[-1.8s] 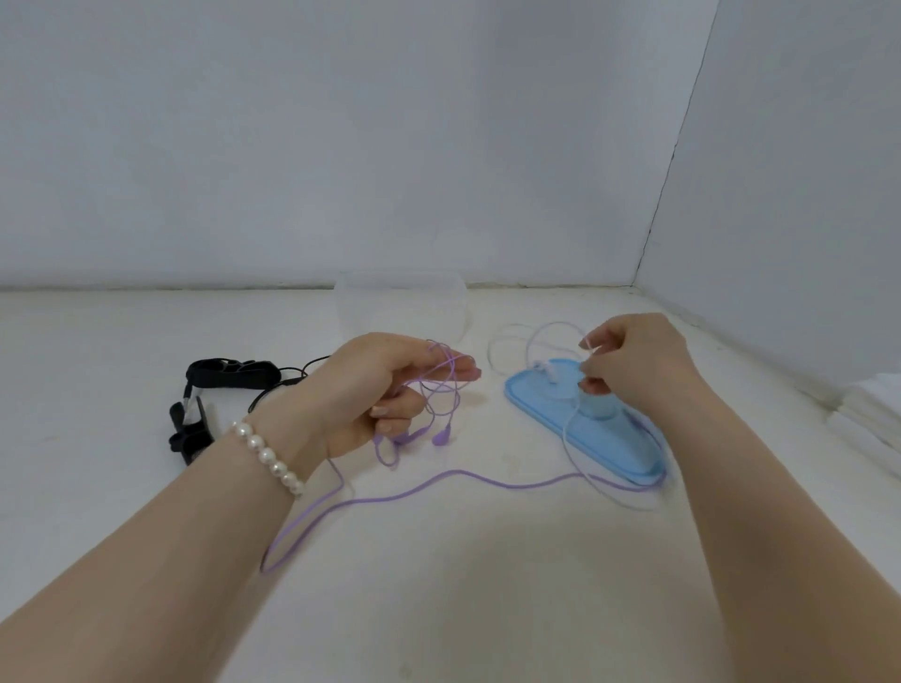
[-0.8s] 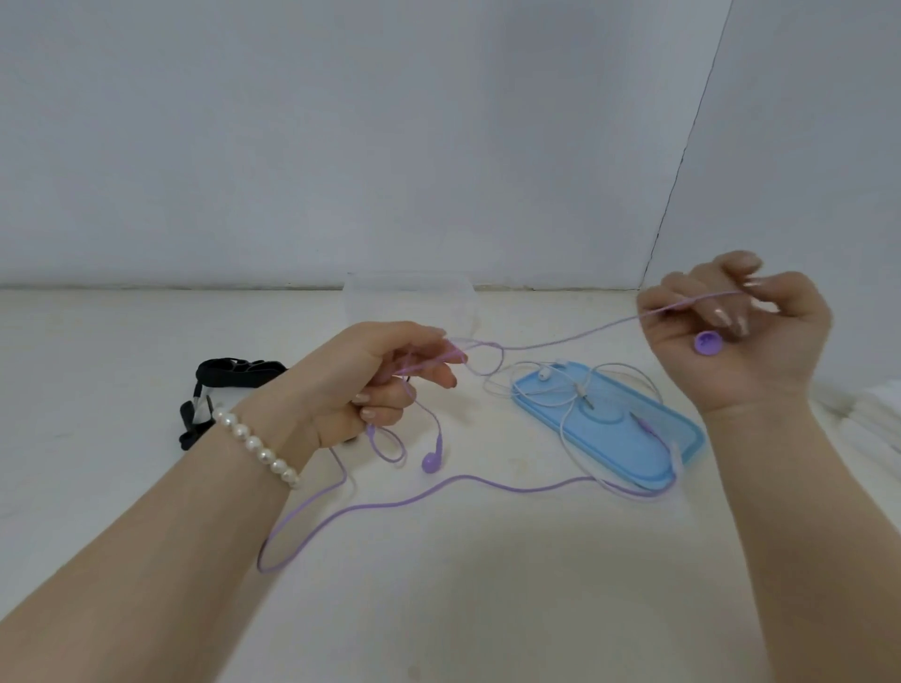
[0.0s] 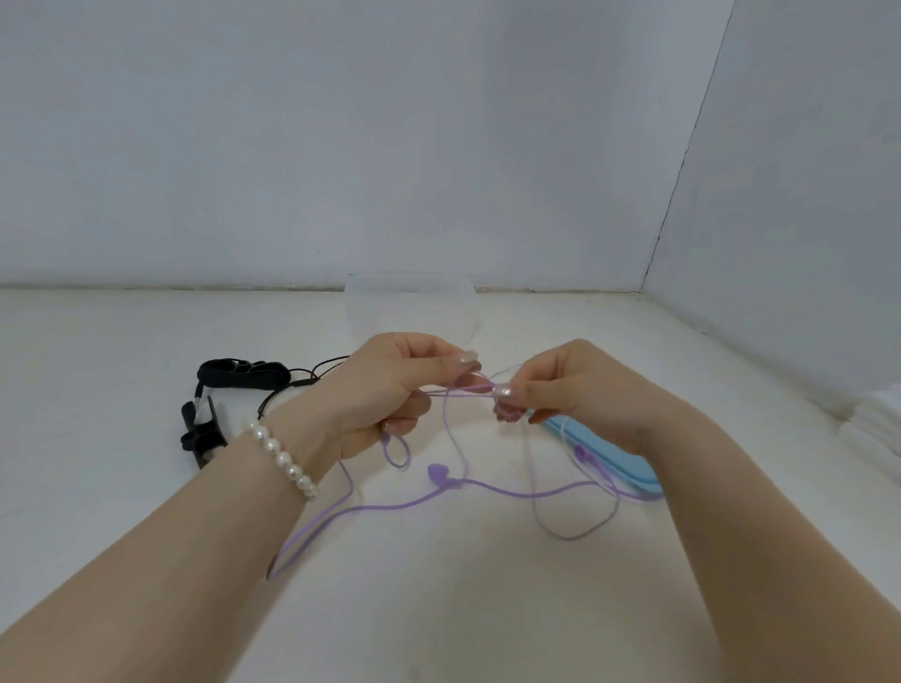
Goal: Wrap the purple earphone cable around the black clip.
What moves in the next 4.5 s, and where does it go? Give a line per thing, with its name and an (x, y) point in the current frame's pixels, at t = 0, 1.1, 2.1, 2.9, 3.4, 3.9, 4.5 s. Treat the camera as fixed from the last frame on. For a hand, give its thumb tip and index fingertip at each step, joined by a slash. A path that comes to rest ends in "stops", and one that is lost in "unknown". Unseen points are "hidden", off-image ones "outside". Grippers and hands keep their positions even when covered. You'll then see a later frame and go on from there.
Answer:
purple earphones: (450, 430) (438, 446) (404, 422) (534, 485) (453, 388) (448, 416) (442, 437)
left hand: (470, 365)/(472, 374) (441, 373)/(475, 376) (422, 336)/(451, 350) (531, 482)/(502, 483) (470, 346)/(464, 373) (467, 347)/(468, 371) (471, 420)/(462, 425)
right hand: (492, 395)/(495, 414) (482, 375)/(487, 362) (514, 432)/(517, 432) (577, 496)/(586, 480) (540, 330)/(532, 360) (525, 337)/(509, 451) (562, 367)/(545, 367)

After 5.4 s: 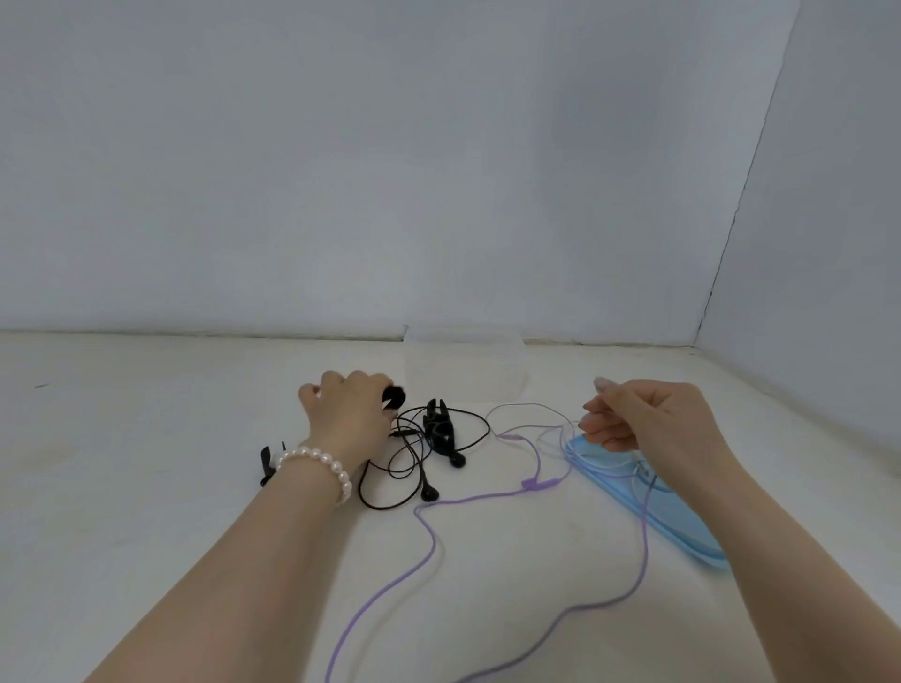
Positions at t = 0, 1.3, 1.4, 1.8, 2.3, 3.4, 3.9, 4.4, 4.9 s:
purple earphones: (528, 521) (607, 513) (608, 514) (588, 511) (598, 516) (593, 513) (543, 510) (596, 530) (590, 518)
black cable clip: (390, 397) (508, 427) (523, 430) (530, 428) (528, 449) (517, 441) (498, 408) (557, 477) (530, 465)
left hand: (387, 398)/(392, 383) (518, 413)/(536, 413) (531, 431)/(552, 414) (526, 421)/(541, 415) (528, 431)/(529, 439) (515, 416)/(512, 430) (494, 377)/(504, 405) (557, 462)/(558, 464) (533, 446)/(523, 454)
right hand: (593, 382)/(585, 413) (598, 389)/(597, 389) (593, 393)/(594, 393) (543, 423)/(532, 428) (537, 457)/(538, 461) (558, 420)/(555, 410) (473, 464)/(492, 486) (565, 463)/(580, 463) (553, 448)/(569, 458)

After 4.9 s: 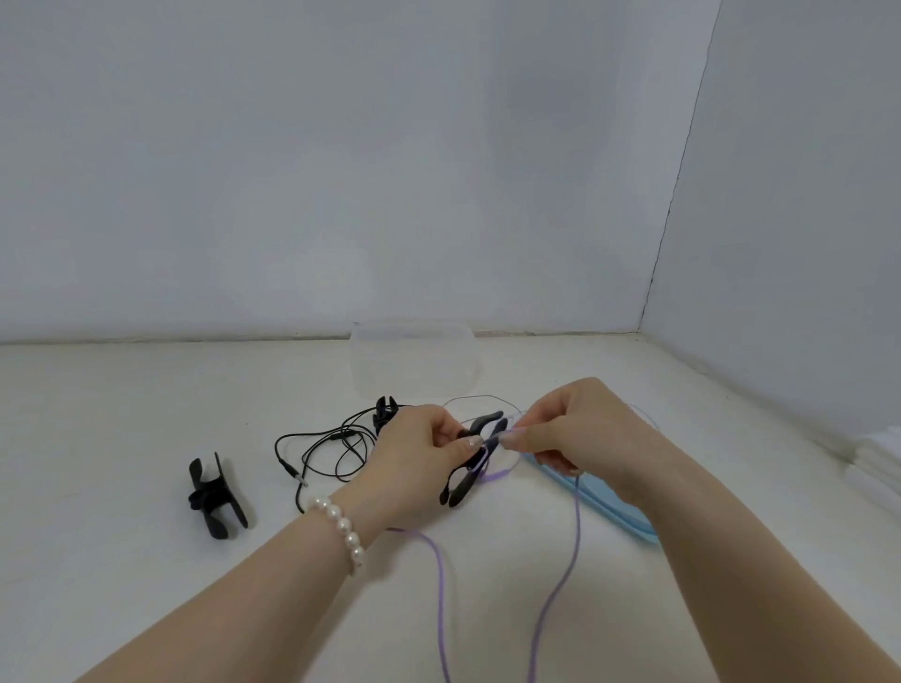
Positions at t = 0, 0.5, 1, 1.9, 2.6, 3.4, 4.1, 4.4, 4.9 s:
purple earphones: (535, 507) (462, 492) (500, 525) (414, 465) (458, 493) (507, 498) (472, 478) (476, 462) (487, 470)
black cable clip: (474, 458) (448, 399) (482, 445) (445, 411) (425, 384) (476, 491) (457, 431) (471, 415) (469, 476)
left hand: (480, 438)/(469, 448) (446, 387)/(455, 402) (479, 426)/(488, 443) (442, 392)/(441, 413) (419, 370)/(419, 382) (484, 472)/(488, 479) (456, 410)/(446, 430) (469, 397)/(466, 415) (478, 447)/(466, 454)
right hand: (497, 439)/(513, 448) (448, 483)/(464, 529) (482, 464)/(503, 500) (439, 531)/(434, 567) (430, 461)/(412, 477) (523, 440)/(542, 462) (479, 450)/(457, 484) (463, 486)/(462, 522) (510, 444)/(519, 456)

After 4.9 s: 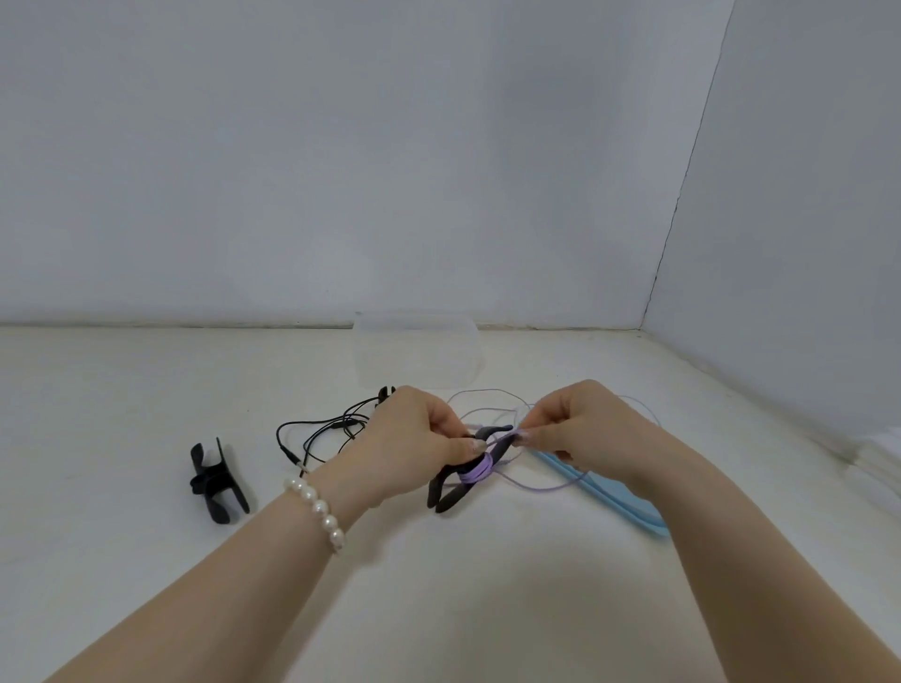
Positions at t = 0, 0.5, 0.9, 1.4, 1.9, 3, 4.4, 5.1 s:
purple earphones: (490, 462) (467, 428) (467, 416) (491, 449) (487, 453) (497, 488) (496, 477) (474, 446)
black cable clip: (472, 468) (463, 387) (463, 381) (486, 451) (477, 457) (489, 494) (488, 480) (456, 394)
left hand: (482, 439)/(469, 445) (457, 373)/(464, 391) (456, 370)/(463, 381) (484, 427)/(493, 441) (480, 433)/(478, 441) (499, 470)/(490, 475) (497, 457)/(488, 463) (450, 372)/(446, 396)
right hand: (514, 437)/(522, 449) (452, 504)/(444, 533) (478, 494)/(471, 517) (510, 451)/(534, 481) (529, 398)/(540, 418) (512, 464)/(535, 477) (513, 462)/(524, 485) (451, 481)/(449, 509)

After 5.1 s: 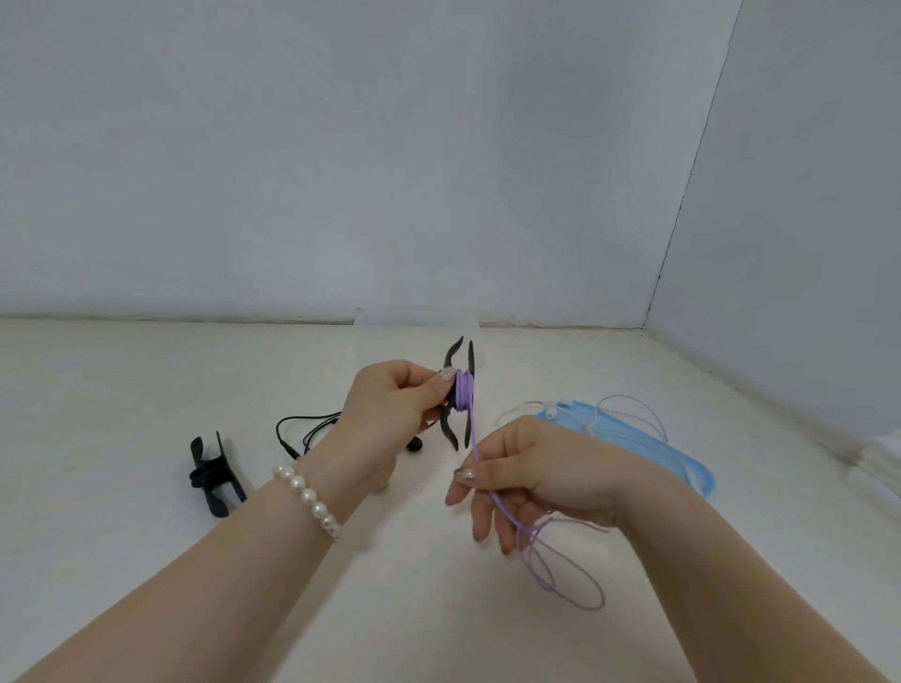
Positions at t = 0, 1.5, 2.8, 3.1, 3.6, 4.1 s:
purple earphones: (476, 444) (470, 425) (489, 460) (494, 453) (488, 445) (465, 403)
black cable clip: (459, 391) (461, 426) (465, 471) (476, 464) (471, 455) (458, 380)
left hand: (453, 369)/(449, 393) (461, 398)/(446, 417) (469, 451)/(464, 455) (481, 446)/(480, 448) (473, 438)/(471, 442) (451, 369)/(449, 388)
right hand: (453, 478)/(451, 506) (480, 433)/(477, 467) (555, 393)/(587, 411) (563, 363)/(565, 381) (558, 360)/(545, 374) (476, 500)/(454, 526)

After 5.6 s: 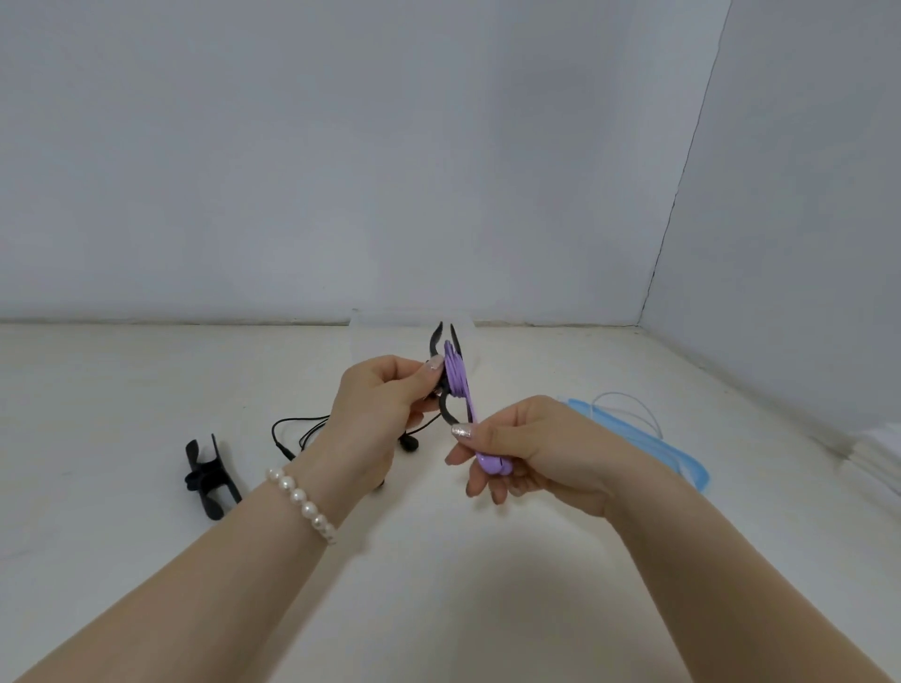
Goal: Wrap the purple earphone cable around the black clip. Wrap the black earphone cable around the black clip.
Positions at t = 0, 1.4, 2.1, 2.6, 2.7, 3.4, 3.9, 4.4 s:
purple earphones: (460, 387) (500, 455) (420, 381) (397, 325) (423, 310) (452, 380) stops
black cable clip: (450, 375) (498, 457) (420, 379) (395, 323) (424, 303) (453, 376) stops
black cable clip: hidden (386, 409) (386, 409) (386, 409) (386, 409) (386, 409) (386, 409) (394, 440)
clear plastic box: (411, 339) (411, 339) (411, 339) (413, 348) (410, 356) (439, 371) stops
left hand: (442, 359)/(440, 378) (491, 435)/(484, 447) (406, 372)/(409, 385) (380, 321)/(384, 325) (406, 303)/(412, 306) (473, 361)/(481, 345) (387, 419)/(411, 409) (383, 444)/(411, 419)
right hand: (448, 431)/(449, 465) (496, 464)/(499, 468) (454, 379)/(447, 347) (434, 365)/(427, 367) (432, 382)/(430, 384) (465, 393)/(468, 379) (520, 387)/(505, 368) (448, 446)/(424, 423)

